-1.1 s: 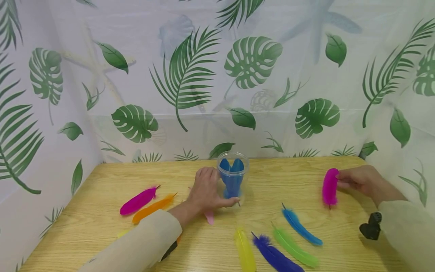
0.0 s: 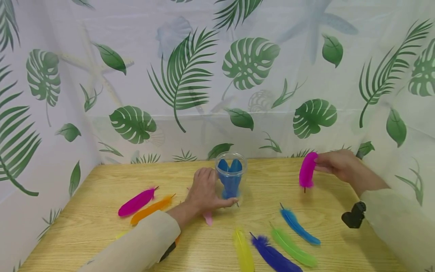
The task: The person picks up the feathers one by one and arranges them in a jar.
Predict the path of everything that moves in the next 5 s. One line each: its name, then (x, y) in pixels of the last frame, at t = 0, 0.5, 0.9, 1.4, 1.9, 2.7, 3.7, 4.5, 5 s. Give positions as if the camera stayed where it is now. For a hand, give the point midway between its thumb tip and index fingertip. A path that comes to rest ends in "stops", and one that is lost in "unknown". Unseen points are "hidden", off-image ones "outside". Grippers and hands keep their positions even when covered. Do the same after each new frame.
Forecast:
magenta feather: (307, 171) (293, 160) (280, 153) (263, 140) (245, 136) (234, 153) (229, 176) stops
right hand: (312, 156) (300, 146) (289, 139) (276, 126) (261, 121) (249, 130) (267, 144) (285, 165) (289, 183)

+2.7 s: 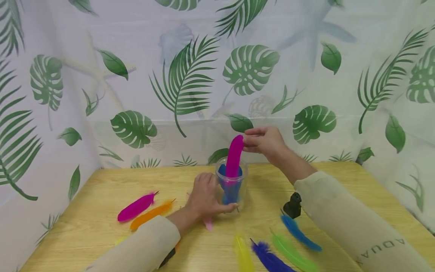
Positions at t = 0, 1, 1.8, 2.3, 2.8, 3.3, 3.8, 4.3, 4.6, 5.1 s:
magenta feather: (234, 158) (229, 181) stops
light blue feather: (298, 234) (298, 234) (298, 234) (298, 234) (298, 234) (298, 234) (298, 234) (298, 234) (297, 231) (287, 215)
right hand: (249, 135) (267, 150) (285, 170) (289, 188) (289, 204) (283, 199) (306, 222) (316, 224) (314, 222) (302, 198)

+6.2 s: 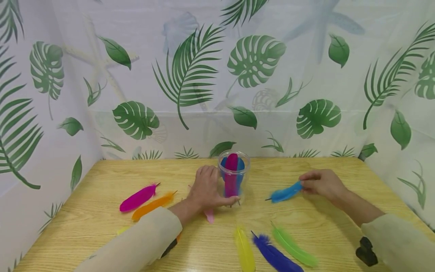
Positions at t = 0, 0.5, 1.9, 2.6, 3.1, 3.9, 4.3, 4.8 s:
light blue feather: (285, 194) (284, 185) (278, 179) (276, 164) (276, 150) (257, 152) (234, 186) (234, 186)
right hand: (300, 177) (301, 169) (297, 165) (298, 152) (300, 139) (279, 136) (271, 134) (276, 148)

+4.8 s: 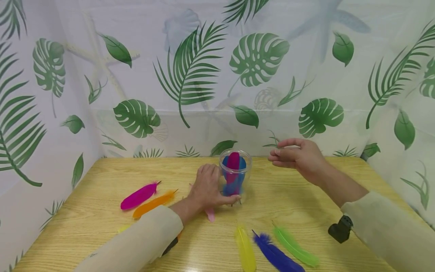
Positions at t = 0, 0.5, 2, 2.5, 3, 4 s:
light green feather: (295, 247) (295, 247) (295, 247) (295, 250) (294, 248) (267, 213)
right hand: (278, 148) (279, 166) (282, 213) (283, 216) (284, 215) (285, 203)

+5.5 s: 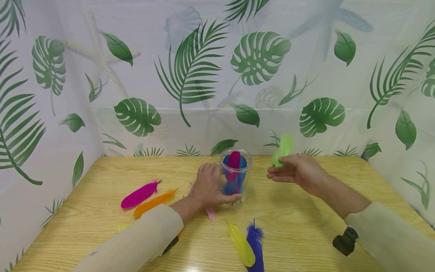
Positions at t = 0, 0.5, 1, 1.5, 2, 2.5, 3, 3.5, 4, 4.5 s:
light green feather: (283, 150) (271, 138) (248, 134) (242, 149) (239, 163) (236, 174) (231, 183) stops
right hand: (277, 160) (267, 144) (248, 138) (247, 140) (243, 139) (238, 149) (255, 139) (268, 163) (263, 192) (259, 209)

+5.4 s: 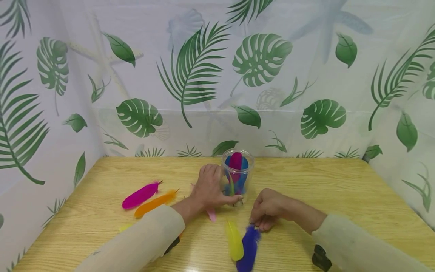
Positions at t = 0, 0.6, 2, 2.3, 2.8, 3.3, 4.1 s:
dark blue feather: (249, 249) (256, 241) (270, 204) (268, 205) (262, 199) (264, 199) (262, 202)
yellow feather: (234, 240) (237, 235) (234, 213) stops
right hand: (256, 213) (265, 209) (292, 200) (285, 204) (276, 202) (277, 191) (263, 188)

